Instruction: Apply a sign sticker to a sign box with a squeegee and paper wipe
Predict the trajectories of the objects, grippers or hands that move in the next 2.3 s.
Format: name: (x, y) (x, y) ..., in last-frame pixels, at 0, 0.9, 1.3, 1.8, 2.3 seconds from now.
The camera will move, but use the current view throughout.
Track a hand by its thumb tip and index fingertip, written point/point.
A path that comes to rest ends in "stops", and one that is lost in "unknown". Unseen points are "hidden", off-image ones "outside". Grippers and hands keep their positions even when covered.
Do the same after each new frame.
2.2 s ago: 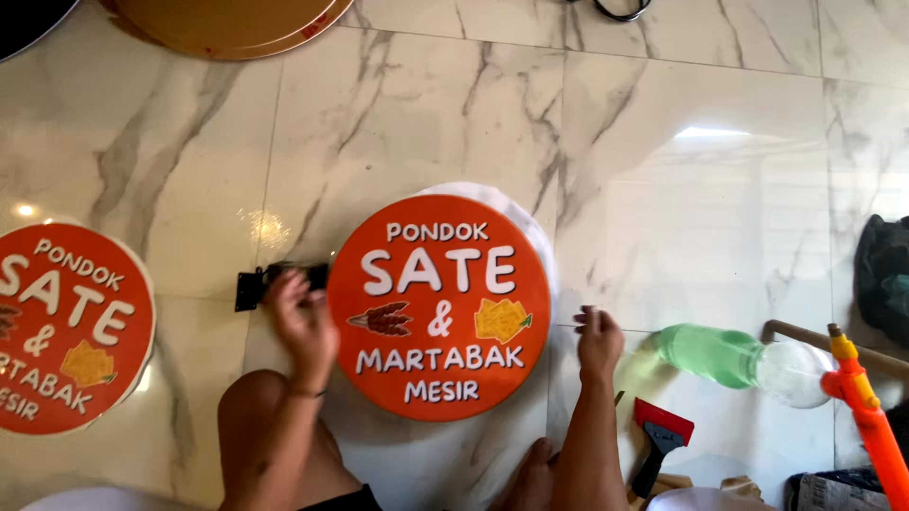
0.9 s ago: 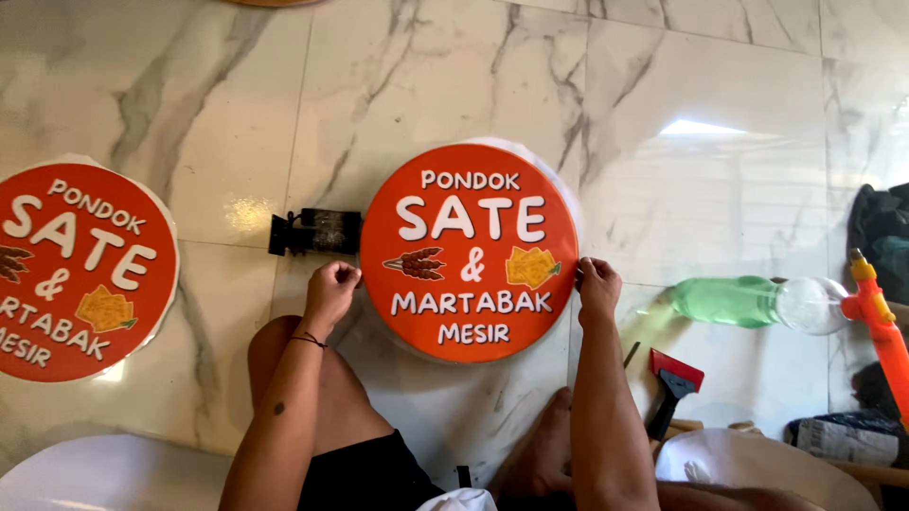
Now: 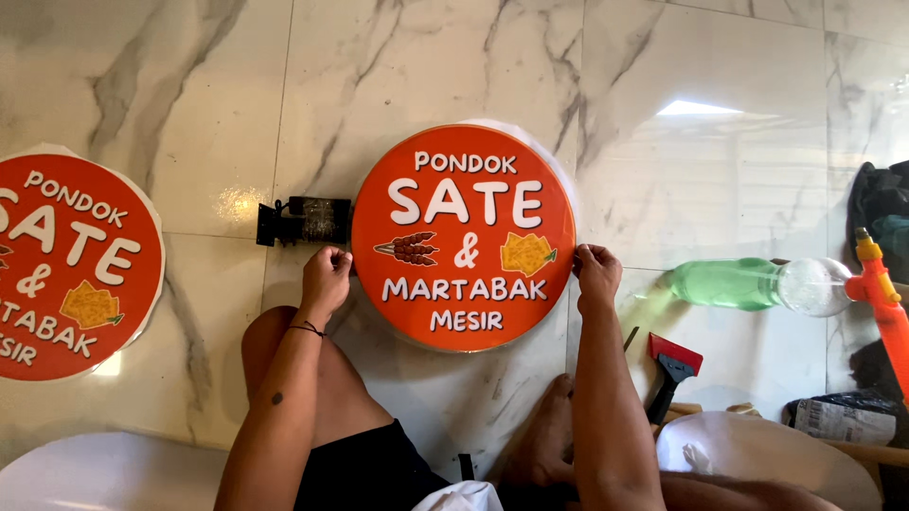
left hand: (349, 255)/(347, 260) (346, 256)/(342, 258) (229, 245)/(241, 234) (264, 239)/(274, 229) (261, 237)/(272, 226)
right hand: (580, 245)/(577, 248) (580, 246)/(579, 248) (596, 250)/(578, 244) (607, 272)/(571, 260) (598, 264)/(565, 257)

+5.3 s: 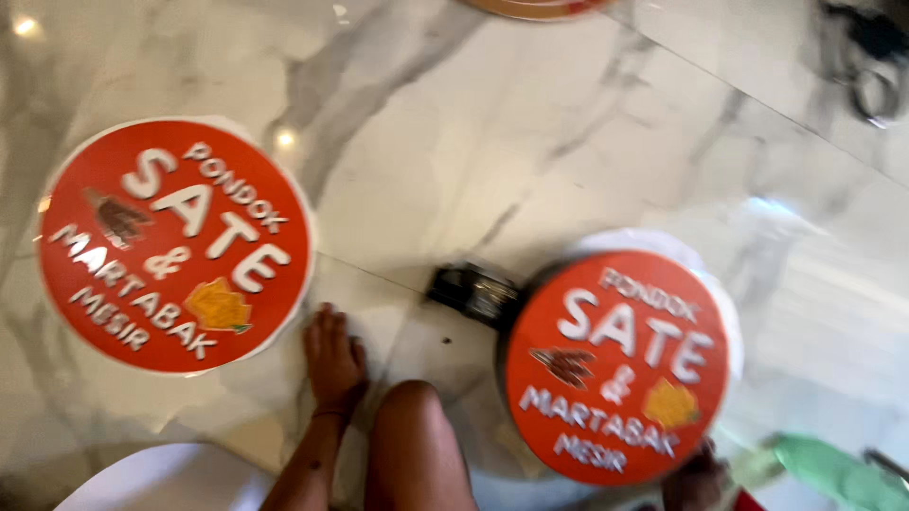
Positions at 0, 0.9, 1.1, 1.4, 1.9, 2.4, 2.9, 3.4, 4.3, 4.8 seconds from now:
left hand: (356, 341)/(342, 313) (349, 444)/(354, 408) (364, 443)/(363, 404) (474, 454)/(448, 428) outside unknown
right hand: (675, 469)/(688, 464) outside/(749, 487) outside/(694, 487) outside outside outside outside outside outside outside

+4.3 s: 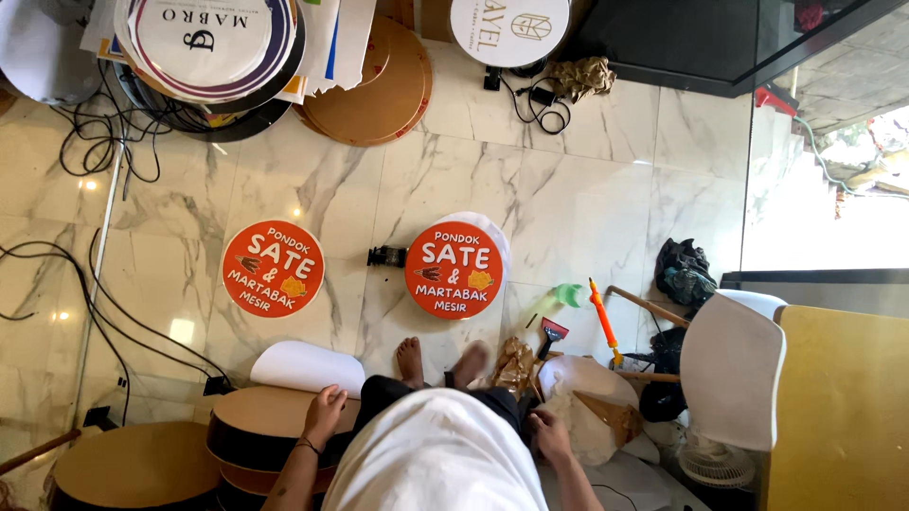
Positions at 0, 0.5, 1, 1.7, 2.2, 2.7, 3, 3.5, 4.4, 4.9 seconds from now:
left hand: (348, 385)/(342, 381) (362, 296)/(358, 294) (398, 272)/(394, 272) (405, 269)/(405, 269) stops
right hand: (530, 410)/(526, 407) (514, 318)/(515, 316) (503, 283)/(508, 282) (502, 279)/(502, 280) stops

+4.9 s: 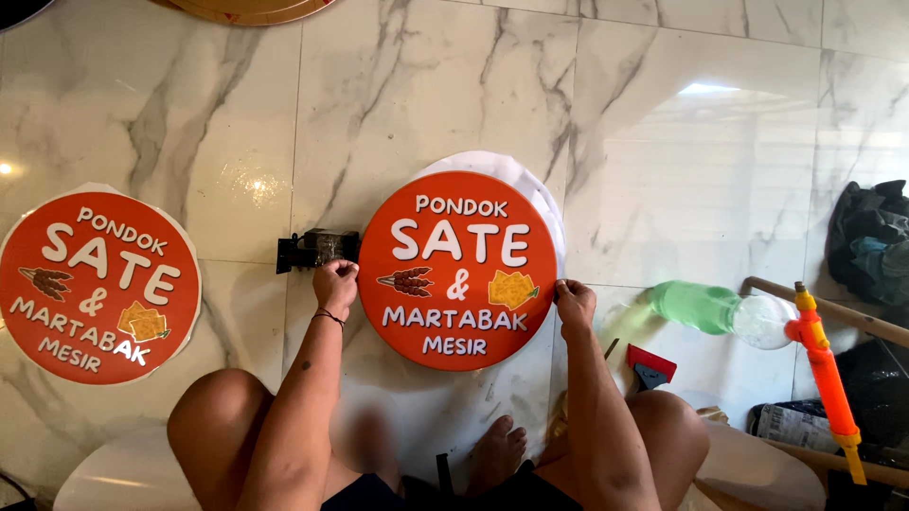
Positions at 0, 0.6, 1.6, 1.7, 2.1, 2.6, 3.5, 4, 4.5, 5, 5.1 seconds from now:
left hand: (360, 267)/(360, 268) (362, 266)/(359, 266) (309, 293)/(301, 288) (289, 303)/(287, 300) outside outside unknown
right hand: (558, 277)/(552, 282) (558, 278)/(556, 281) (611, 306)/(611, 301) (610, 321)/(606, 312) outside outside outside outside outside (549, 267)/(542, 261) (541, 241)/(535, 234)

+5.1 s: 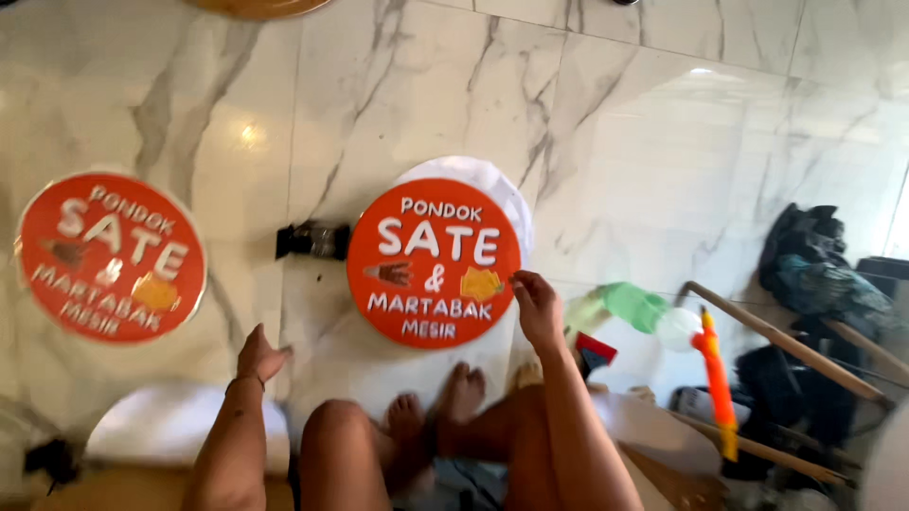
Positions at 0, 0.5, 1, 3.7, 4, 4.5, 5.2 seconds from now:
round orange sign sticker: (433, 263) (433, 263) (433, 263) (433, 263) (433, 263) (448, 272) (449, 280)
crumpled brown paper: (528, 376) (528, 376) (528, 376) (528, 376) (513, 384) (560, 400) (578, 472)
left hand: (292, 345)/(259, 325) (313, 352)/(264, 309) (287, 353)/(261, 315) (274, 337)/(264, 331) (300, 329)/(288, 317) (419, 365)/(414, 360) (433, 368)/(431, 369)
right hand: (518, 286)/(513, 276) (528, 264)/(529, 248) (575, 331)/(569, 306) unknown

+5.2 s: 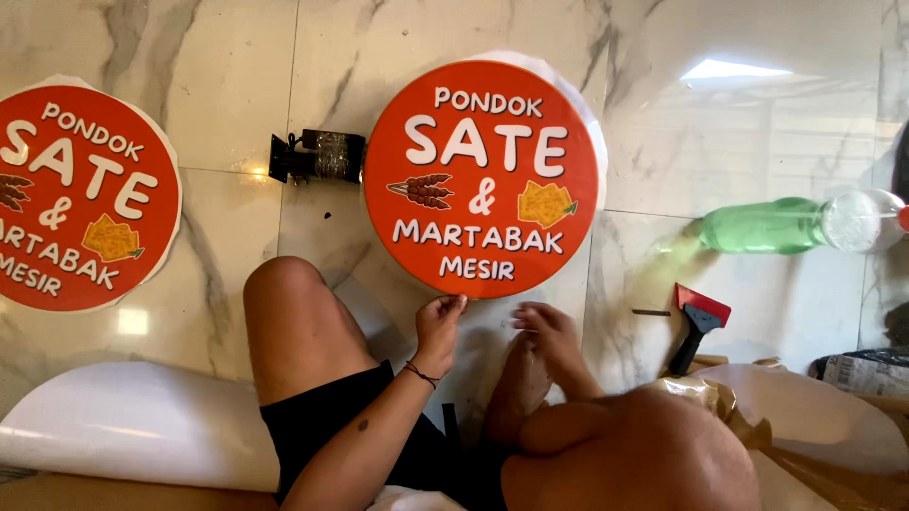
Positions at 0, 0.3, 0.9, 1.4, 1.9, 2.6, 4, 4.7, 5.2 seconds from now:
green spray bottle with orange pump: (841, 223) (841, 223) (841, 223) (841, 223) (841, 223) (738, 259) (585, 320) (594, 276) (805, 238)
left hand: (467, 294)/(464, 298) (466, 296)/(465, 301) (465, 298)/(464, 301) (424, 294)/(418, 289) (381, 232)/(364, 206) (381, 225)/(364, 197) (350, 223)/(342, 196) (401, 228)/(395, 204) (402, 228)/(390, 203)
right hand: (532, 308)/(527, 303) (492, 298)/(489, 303) (491, 299)/(491, 304) (579, 299)/(581, 295) (806, 299)/(851, 292) (794, 265)/(817, 239) (580, 284)/(581, 264) (627, 235)/(616, 205) (907, 251)/(908, 229)

